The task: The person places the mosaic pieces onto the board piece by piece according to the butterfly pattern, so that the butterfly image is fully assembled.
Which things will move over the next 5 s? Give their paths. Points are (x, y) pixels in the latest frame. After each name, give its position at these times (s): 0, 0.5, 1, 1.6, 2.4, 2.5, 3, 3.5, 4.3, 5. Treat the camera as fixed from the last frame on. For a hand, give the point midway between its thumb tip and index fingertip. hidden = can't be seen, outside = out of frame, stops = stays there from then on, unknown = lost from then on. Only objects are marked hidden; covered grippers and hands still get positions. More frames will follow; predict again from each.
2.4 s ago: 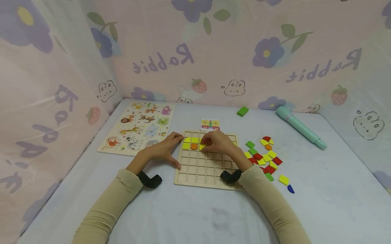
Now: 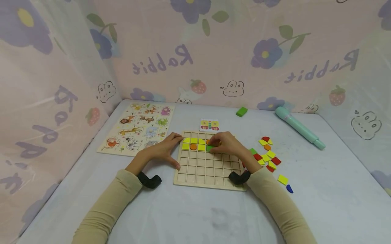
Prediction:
yellow square tile: (246, 155) (246, 155) (246, 155) (245, 152) (218, 149) stops
orange round tile: (267, 147) (267, 147) (267, 147) (267, 147) (267, 147) (267, 147) (267, 147) (262, 145) (254, 143) (225, 149)
right hand: (210, 149) (229, 146) (250, 155) (245, 154) (217, 150) (217, 150) (229, 146) (266, 144) (256, 145) (226, 150)

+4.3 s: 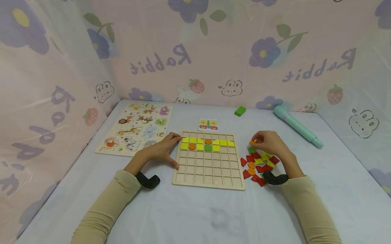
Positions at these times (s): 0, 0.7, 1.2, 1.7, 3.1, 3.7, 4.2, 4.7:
orange round tile: (252, 142) (224, 148) stops
yellow square tile: (261, 141) (261, 141) (261, 141) (261, 141) (232, 150) stops
right hand: (255, 145) (225, 150) (247, 141) (264, 142) (233, 150) (248, 143) (274, 144) (272, 142)

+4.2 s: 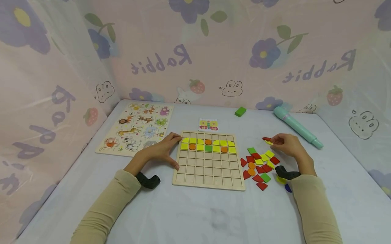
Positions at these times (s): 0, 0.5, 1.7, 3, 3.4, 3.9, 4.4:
yellow quarter-circle tile: (269, 142) (268, 140) (206, 144) (184, 153) stops
right hand: (274, 145) (272, 142) (207, 148) (183, 154) (187, 151) (233, 150) (267, 152)

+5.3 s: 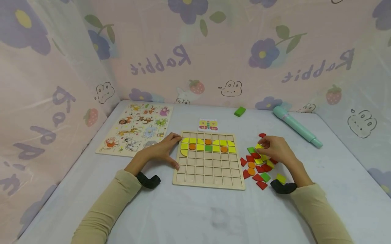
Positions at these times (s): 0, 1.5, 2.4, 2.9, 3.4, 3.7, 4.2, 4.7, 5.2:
yellow square tile: (259, 146) (192, 153) stops
yellow square tile: (265, 157) (265, 157) (264, 157) (264, 157) (263, 149) (227, 149) (200, 153) stops
right hand: (260, 149) (200, 151) (261, 156) (264, 158) (263, 152) (229, 151) (200, 155) (207, 151) (251, 149)

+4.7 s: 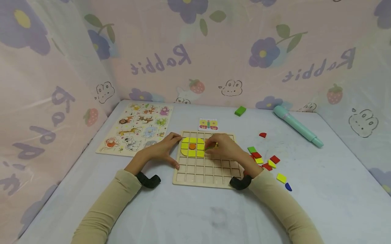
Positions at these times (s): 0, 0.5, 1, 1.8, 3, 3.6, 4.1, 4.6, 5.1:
green square tile: (252, 150) (245, 148) (239, 146) (208, 154) stops
yellow square tile: (259, 161) (259, 161) (259, 161) (259, 161) (259, 161) (259, 159) (240, 155) (218, 155) (217, 155)
right hand: (208, 151) (251, 149) (240, 148) (209, 155) (259, 162) (261, 161) (242, 157) (219, 157) (221, 155)

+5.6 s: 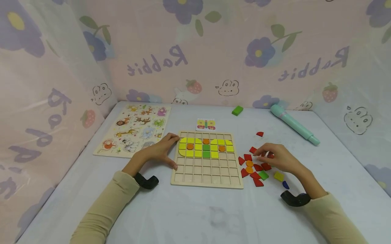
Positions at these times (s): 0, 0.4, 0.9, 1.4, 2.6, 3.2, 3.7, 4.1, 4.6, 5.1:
yellow square tile: (279, 176) (278, 175) (270, 169) (230, 157) (222, 155) stops
yellow quarter-circle tile: (270, 162) (270, 162) (270, 162) (270, 162) (270, 162) (272, 163) (256, 157) (235, 157) (235, 158) (232, 156)
right hand: (258, 159) (278, 175) (272, 171) (231, 159) (256, 153) (271, 165) (257, 160) (238, 157) (237, 159) (233, 157)

